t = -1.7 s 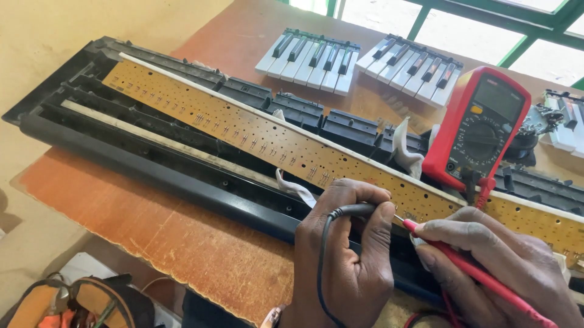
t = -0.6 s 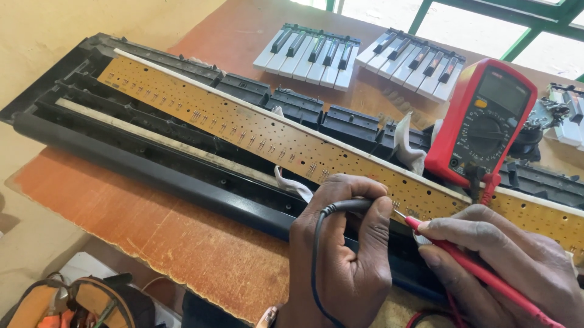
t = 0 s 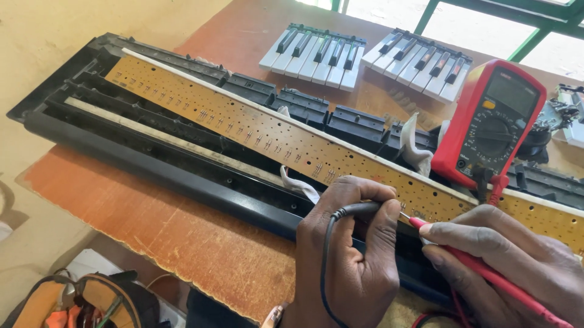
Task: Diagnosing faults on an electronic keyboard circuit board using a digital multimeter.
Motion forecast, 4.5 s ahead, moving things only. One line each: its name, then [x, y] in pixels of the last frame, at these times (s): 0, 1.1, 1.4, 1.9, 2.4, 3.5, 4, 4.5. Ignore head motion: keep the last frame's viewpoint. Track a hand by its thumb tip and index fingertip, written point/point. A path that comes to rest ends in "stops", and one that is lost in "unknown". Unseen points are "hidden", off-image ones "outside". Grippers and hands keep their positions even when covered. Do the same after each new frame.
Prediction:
black multimeter probe: [365, 209] [354, 202] [355, 199] [356, 200] [358, 199] [360, 181] stops
left hand: [389, 200]/[393, 207] [384, 195]/[387, 195] [381, 193]/[386, 194] [385, 195]/[387, 198] [385, 193]/[386, 199] [397, 185]/[398, 196] [394, 181]/[393, 194] [392, 183]/[395, 191]
right hand: [427, 254]/[418, 229] [439, 262]/[427, 228] [439, 258]/[425, 226] [432, 256]/[423, 232] [435, 257]/[425, 231] [443, 256]/[425, 227] [436, 263]/[418, 226] [434, 254]/[412, 223]

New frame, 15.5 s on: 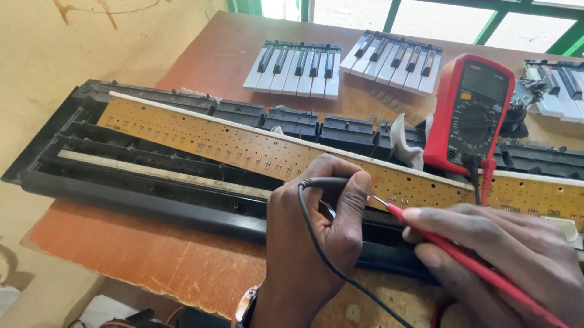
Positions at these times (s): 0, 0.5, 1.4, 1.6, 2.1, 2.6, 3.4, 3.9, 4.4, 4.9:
black multimeter probe: [333, 183] [335, 182] [336, 186] [338, 187] [334, 184] [334, 183] [336, 184] [328, 182] [283, 167] [295, 172]
red multimeter probe: [453, 251] [455, 242] [442, 242] [443, 242] [440, 244] [436, 242] [434, 245] [432, 243] [419, 226] [413, 235]
left hand: [363, 172]/[365, 191] [363, 176]/[361, 197] [365, 178]/[359, 205] [365, 179]/[359, 206] [363, 177]/[359, 200] [362, 175]/[356, 199] [365, 177]/[360, 202] [356, 172]/[358, 192] [314, 155]/[319, 178] [325, 162]/[326, 186]
right hand: [426, 251]/[405, 210] [414, 226]/[407, 212] [407, 233]/[398, 210] [406, 234]/[398, 210] [407, 237]/[397, 211] [407, 234]/[393, 210] [402, 235]/[393, 210] [402, 237]/[393, 209] [384, 220]/[373, 195] [378, 221]/[371, 204]

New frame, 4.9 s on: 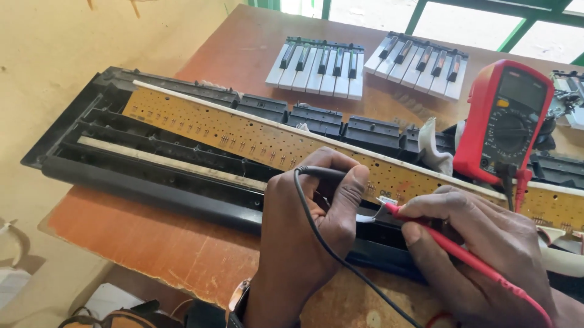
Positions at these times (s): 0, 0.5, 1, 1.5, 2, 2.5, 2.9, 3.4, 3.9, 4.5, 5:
black multimeter probe: [328, 173] [335, 176] [337, 177] [341, 178] [343, 176] [330, 173] [335, 174] stops
red multimeter probe: [449, 245] [439, 243] [444, 235] [442, 237] [440, 238] [441, 239] [440, 239] [438, 238] [438, 238] [433, 241] [432, 242]
left hand: [362, 165]/[360, 190] [370, 171]/[364, 196] [371, 172]/[365, 198] [373, 173]/[369, 197] [372, 173]/[372, 195] [365, 166]/[364, 190] [366, 169]/[363, 194] stops
right hand: [411, 228]/[403, 211] [406, 231]/[395, 209] [408, 221]/[401, 207] [405, 226]/[398, 205] [404, 228]/[395, 205] [405, 229]/[398, 207] [405, 228]/[398, 206] [405, 228]/[398, 207] [403, 229]/[398, 206] [399, 233]/[395, 205] [400, 237]/[395, 207]

